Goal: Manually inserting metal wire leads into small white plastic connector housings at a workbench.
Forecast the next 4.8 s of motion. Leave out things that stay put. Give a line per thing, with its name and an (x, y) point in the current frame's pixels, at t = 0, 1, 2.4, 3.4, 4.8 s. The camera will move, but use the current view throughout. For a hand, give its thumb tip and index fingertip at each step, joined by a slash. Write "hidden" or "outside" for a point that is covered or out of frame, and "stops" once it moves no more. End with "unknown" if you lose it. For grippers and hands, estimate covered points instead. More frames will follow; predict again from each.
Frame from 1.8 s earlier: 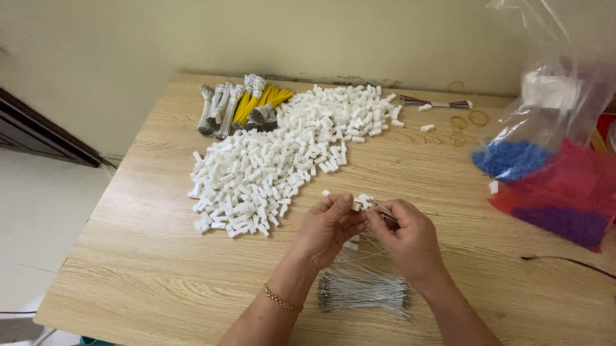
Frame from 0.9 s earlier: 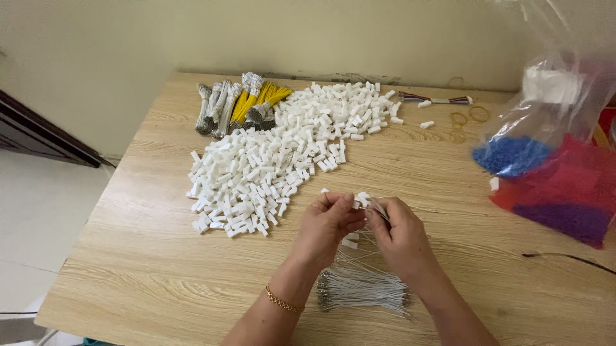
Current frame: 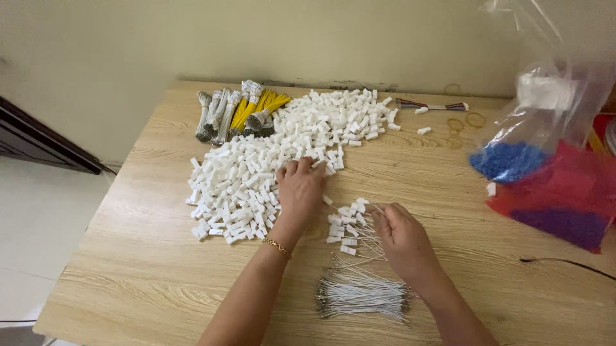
white plastic connector housing: hidden (346, 202) (351, 210) (354, 212) hidden
left hand: (323, 178)/(323, 164) (338, 201)/(346, 197) (338, 203)/(347, 202) (344, 205)/(352, 205) (344, 190)/(343, 175)

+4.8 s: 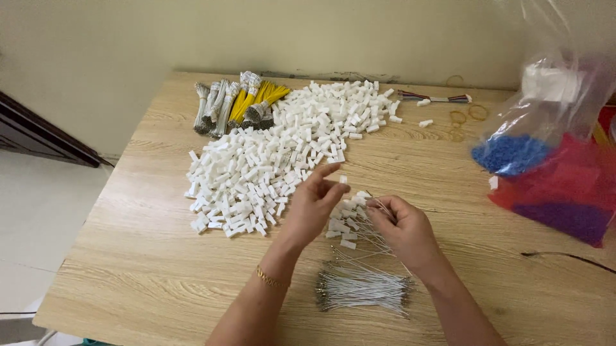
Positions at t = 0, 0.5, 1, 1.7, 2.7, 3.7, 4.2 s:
small bunch of white wire leads: (385, 210) (380, 211) (377, 211) (373, 217) (387, 208) (384, 215) (383, 217)
white plastic connector housing: (343, 180) (345, 201) (347, 203) (348, 207) hidden hidden hidden
left hand: (342, 186)/(341, 171) (342, 202)/(343, 195) (346, 204)/(344, 198) (350, 209)/(345, 203) (319, 182)/(317, 175) (342, 207)/(352, 203) (342, 206)/(350, 201)

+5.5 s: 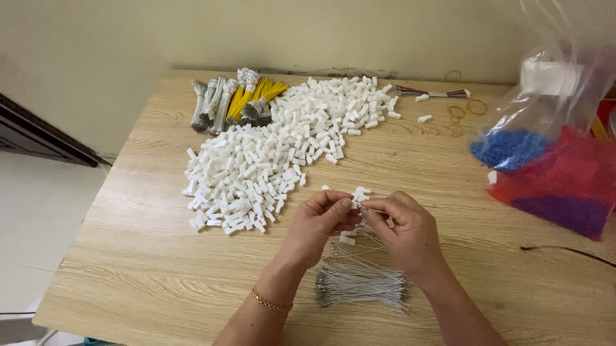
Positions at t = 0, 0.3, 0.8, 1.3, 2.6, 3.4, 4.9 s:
small bunch of white wire leads: (381, 213) (380, 211) (373, 215) (372, 204) (380, 211) (376, 212) (379, 239)
left hand: (345, 202)/(351, 200) (343, 201)/(349, 201) (345, 202)/(350, 203) (324, 186)/(313, 173) (340, 206)/(347, 200) (345, 202)/(351, 205) (350, 298)/(349, 264)
right hand: (366, 215)/(363, 204) (366, 211)/(364, 205) (361, 215)/(361, 211) (364, 211)/(360, 202) (369, 214)/(368, 206) (365, 214)/(368, 210) (370, 241)/(375, 245)

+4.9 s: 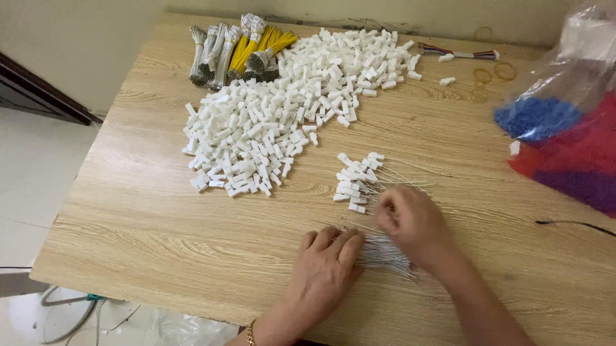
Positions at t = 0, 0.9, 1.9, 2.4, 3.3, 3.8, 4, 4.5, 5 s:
small bunch of white wire leads: (391, 210) (401, 188) (385, 215) (392, 189) (392, 199) (392, 198) (385, 198) (383, 200) (386, 183)
white plastic connector housing: hidden hidden hidden (338, 179) (356, 190) (358, 189) (362, 192) (362, 193) hidden
left hand: (359, 268)/(359, 234) (358, 272)/(367, 254) (295, 183)/(292, 180) (337, 185)/(341, 176) (345, 181)/(354, 176) (346, 181)/(350, 183) (354, 187)/(356, 187) (354, 185)/(357, 188) (325, 152)/(315, 137)
right hand: (381, 211)/(386, 216) (398, 198)/(393, 200) (369, 221)/(368, 222) (380, 193)/(380, 194) (379, 205)/(382, 201) (380, 204)/(383, 195) (374, 205)/(379, 197) (372, 203)/(379, 200) (386, 186)/(382, 178)

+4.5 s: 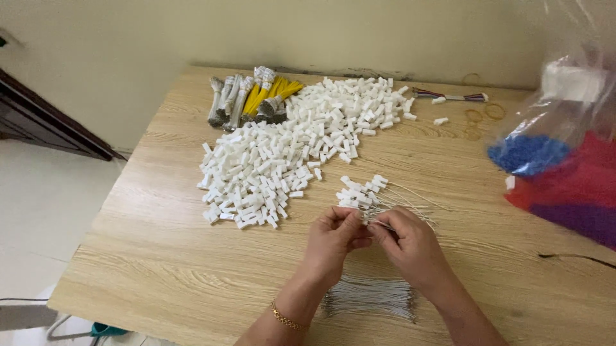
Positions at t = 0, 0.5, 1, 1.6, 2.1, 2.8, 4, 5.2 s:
small bunch of white wire leads: (382, 226) (385, 210) (387, 209) (388, 216) (388, 217) (388, 217) (384, 204) (388, 221)
left hand: (355, 212)/(358, 214) (328, 180)/(318, 167) (323, 179)/(325, 176) (344, 200)/(350, 194) (349, 202)/(351, 201) (353, 203)/(354, 203) (311, 205)/(303, 197) (348, 203)/(352, 192)
right hand: (372, 229)/(378, 226) (386, 212)/(381, 205) (384, 218)/(385, 215) (376, 218)/(377, 212) (377, 220)/(379, 215) (377, 217)/(381, 213) (383, 212)/(387, 212) (376, 223)/(377, 218)

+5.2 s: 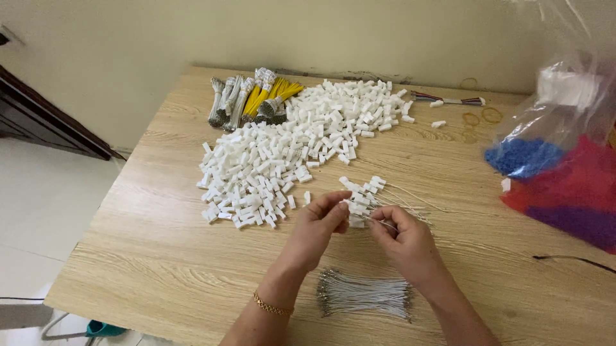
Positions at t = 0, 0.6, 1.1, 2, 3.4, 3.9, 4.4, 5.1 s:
white plastic connector housing: (346, 204) (355, 214) (353, 212) (356, 212) hidden hidden hidden hidden
white plastic connector housing: hidden (307, 210) (307, 210) (307, 210) hidden (349, 207) stops
left hand: (344, 207)/(349, 195) (344, 208)/(346, 204) (342, 205)/(343, 203) (345, 208)/(344, 206) (324, 207)/(321, 204) (341, 202)/(348, 197) (346, 206)/(348, 201) (348, 209)/(349, 199)

